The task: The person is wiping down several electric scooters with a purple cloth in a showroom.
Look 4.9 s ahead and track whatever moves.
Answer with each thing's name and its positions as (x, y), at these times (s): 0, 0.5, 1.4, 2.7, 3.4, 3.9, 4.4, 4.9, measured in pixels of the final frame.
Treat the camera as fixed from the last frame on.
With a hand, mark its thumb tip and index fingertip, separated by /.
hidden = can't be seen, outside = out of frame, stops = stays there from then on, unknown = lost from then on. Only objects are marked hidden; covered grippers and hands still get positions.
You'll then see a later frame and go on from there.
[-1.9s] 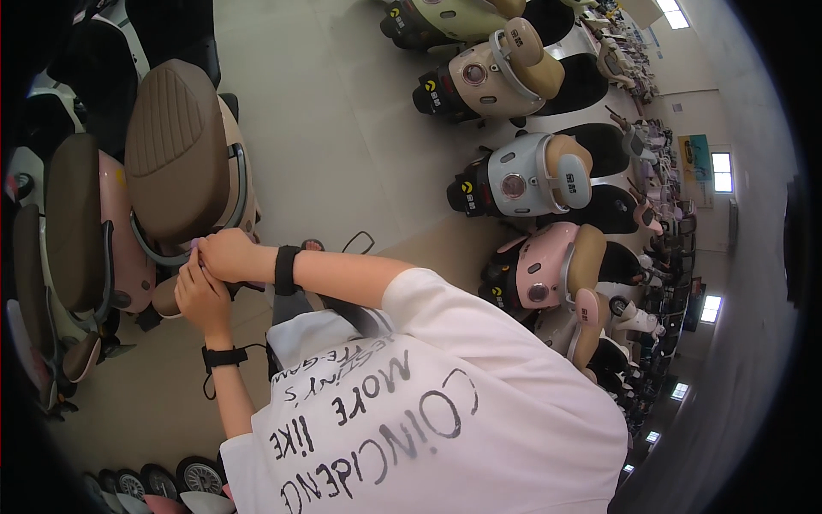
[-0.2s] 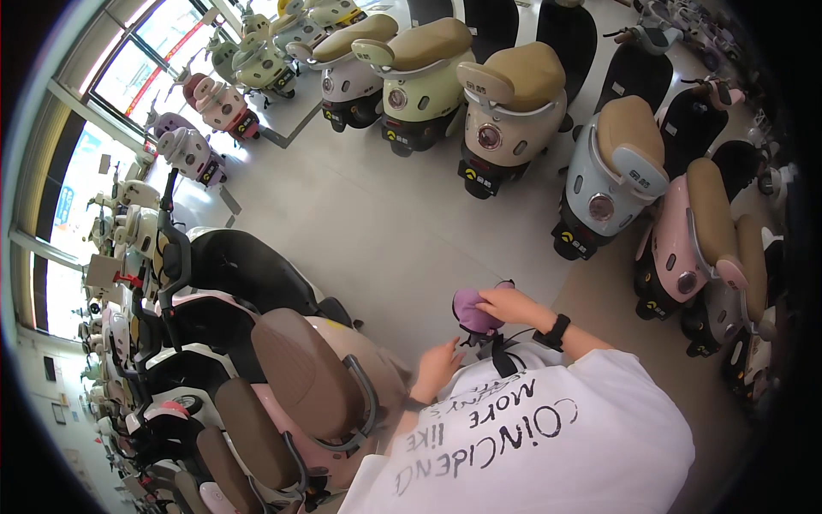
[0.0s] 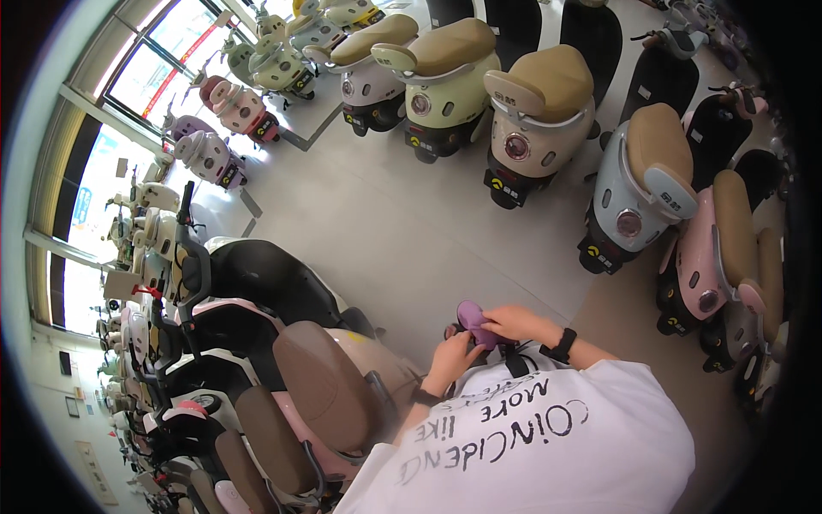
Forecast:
purple and grey cleaning cloth: (477, 323) (430, 268) (326, 156) (280, 100) (296, 63) (324, 34) (362, 6) outside
left hand: (481, 348)/(471, 336) (423, 287)/(414, 279) (318, 178)/(314, 173) (274, 104)/(281, 95) (286, 62)/(291, 56) (315, 36)/(318, 32) (351, 12)/(351, 14) (380, 1)/(380, 1)
right hand: (484, 327)/(488, 324) (435, 268)/(442, 266) (334, 159)/(342, 156) (284, 99)/(287, 96) (308, 65)/(311, 63) (332, 35)/(335, 34) outside outside

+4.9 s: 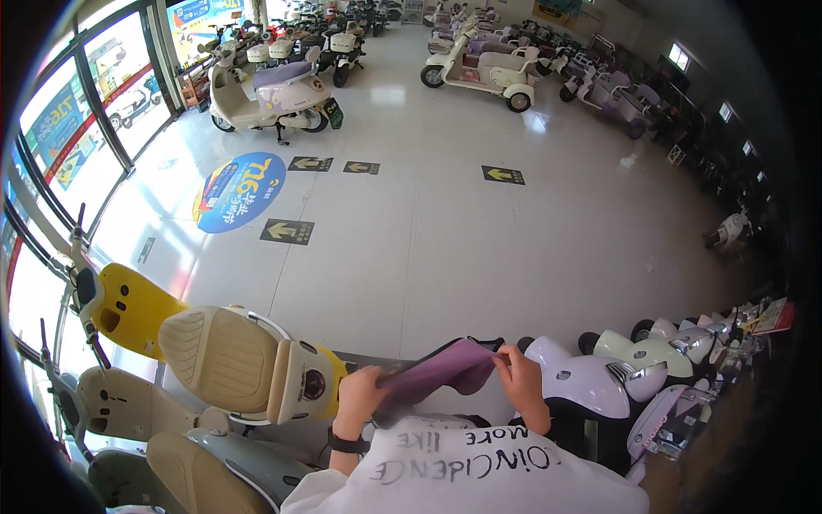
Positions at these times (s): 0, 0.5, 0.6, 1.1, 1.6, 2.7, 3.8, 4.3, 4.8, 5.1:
purple and grey cleaning cloth: (441, 371) (431, 272) (430, 250) (403, 198) (412, 191) (401, 145) (410, 76) (417, 78) (425, 65) (397, 52)
left hand: (390, 388)/(383, 382) (387, 280)/(381, 284) (390, 261)/(383, 265) (362, 217)/(362, 217) (382, 190)/(383, 193) (375, 153)/(375, 158) (381, 6)/(380, 3) unknown
right hand: (495, 360)/(503, 356) (482, 261)/(487, 261) (478, 239)/(483, 239) (440, 186)/(444, 188) (440, 184)/(445, 186) (417, 136)/(421, 140) (414, 76)/(414, 75) (429, 76)/(432, 75) (426, 64)/(429, 63) (405, 53)/(407, 51)

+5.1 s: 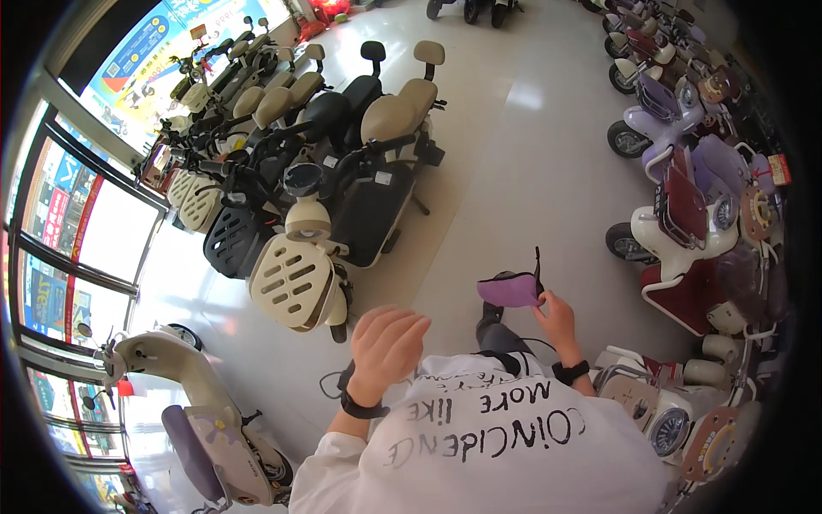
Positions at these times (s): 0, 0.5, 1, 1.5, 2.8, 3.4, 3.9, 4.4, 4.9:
purple and grey cleaning cloth: (510, 289) (420, 181) (406, 208) (447, 255) (402, 139) (396, 161) (419, 162) (428, 162) (400, 167)
left hand: (418, 331)/(426, 322) (440, 263)/(443, 252) (435, 201)/(436, 191) (430, 218)/(421, 210) (391, 162)/(380, 157) (419, 180)/(400, 168) (434, 155)/(423, 142) (432, 171)/(428, 155) (408, 189)/(398, 177)
right hand: (533, 309)/(542, 302) (418, 182)/(421, 173) (403, 212)/(410, 211) (417, 260)/(414, 264) (423, 123)/(418, 118) (419, 162)/(398, 160) (443, 145)/(434, 147) (448, 148)/(443, 150) (422, 162)/(411, 157)

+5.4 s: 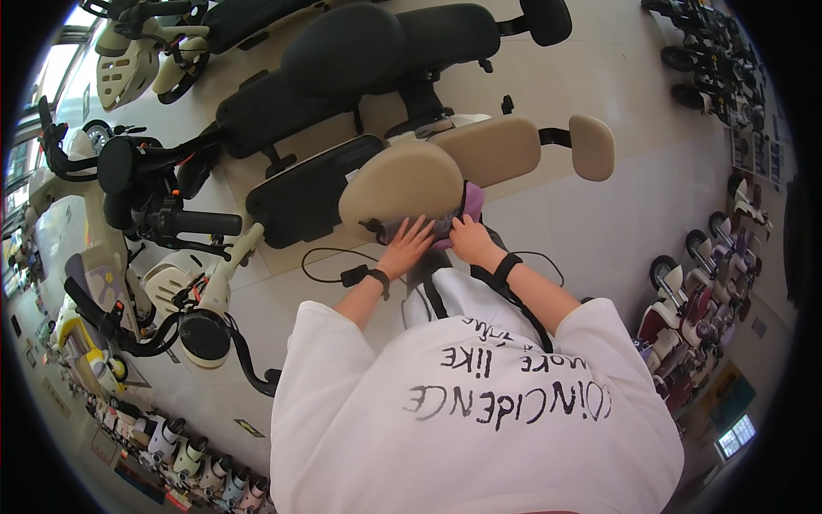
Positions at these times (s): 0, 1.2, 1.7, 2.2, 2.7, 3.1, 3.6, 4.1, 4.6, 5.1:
purple and grey cleaning cloth: (443, 222) (421, 232) (475, 131) (468, 183) (467, 186) (459, 143) (476, 215) (550, 149) (506, 135) (560, 166)
left hand: (418, 250)/(430, 235) (414, 242)/(421, 233) (448, 158)/(461, 128) (434, 206)/(440, 173) (443, 204)/(450, 182) (422, 181)/(423, 161) (465, 222)/(473, 215) (544, 165)/(562, 147) (514, 167)/(526, 162) (554, 154)/(558, 149)
right hand: (454, 247)/(456, 240) (450, 242)/(441, 237) (515, 166)/(514, 152) (494, 207)/(493, 203) (482, 204)/(483, 181) (453, 176)/(450, 149) (502, 223)/(501, 223) (566, 174)/(570, 161) (532, 180)/(528, 171) (573, 190)/(572, 185)

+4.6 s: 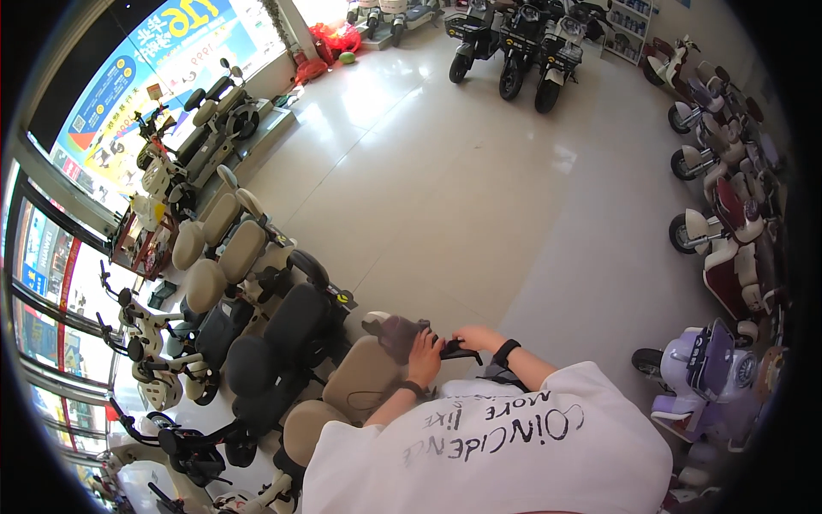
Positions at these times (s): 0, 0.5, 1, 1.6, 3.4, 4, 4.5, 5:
purple and grey cleaning cloth: (410, 338) (474, 315) (509, 303) (588, 204) (619, 97) (613, 74) (614, 57) (571, 40)
left hand: (436, 354)/(442, 342) (454, 317)/(457, 308) (456, 305)/(454, 302) (571, 211)/(578, 206) (608, 116)/(604, 110) (616, 78)/(611, 78) (614, 52)/(612, 48) (570, 39)/(568, 33)
right hand: (459, 349)/(453, 344) (509, 317)/(507, 313) (563, 304)/(559, 300) (615, 240)/(613, 238) (635, 84)/(633, 75) (623, 84)/(619, 68) (618, 64)/(617, 59) (575, 42)/(569, 41)

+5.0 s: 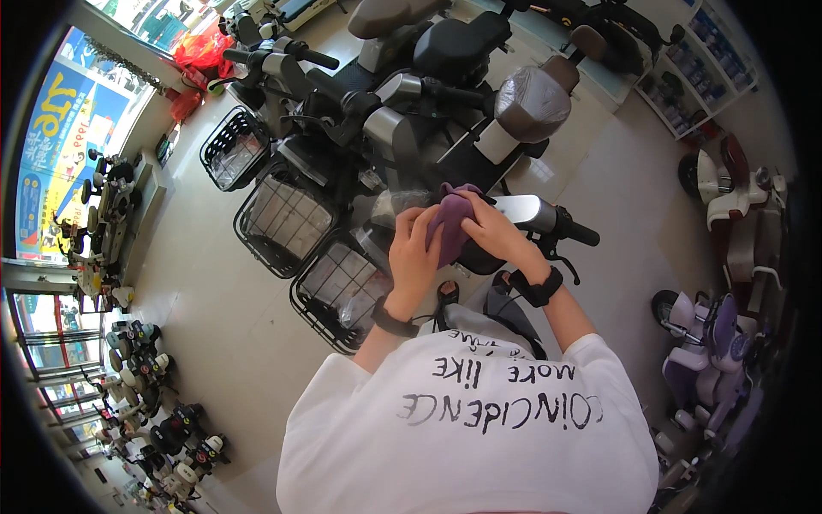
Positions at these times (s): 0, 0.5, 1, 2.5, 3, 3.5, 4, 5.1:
purple and grey cleaning cloth: (450, 224) (476, 189) (478, 220) (540, 204) (544, 225) (560, 261) (610, 234) (710, 223)
left hand: (439, 229)/(438, 210) (493, 261)/(506, 232) (484, 254)/(493, 222) (517, 229)/(524, 206) (522, 257)/(535, 252) (540, 269)/(542, 247) (588, 231)/(590, 217) (694, 216)/(690, 207)
right hand: (465, 223)/(463, 199) (493, 186)/(472, 165) (475, 206)/(465, 200) (530, 226)/(540, 206) (540, 249)/(542, 236) (570, 271)/(571, 258) (622, 247)/(622, 239) (719, 248)/(722, 240)

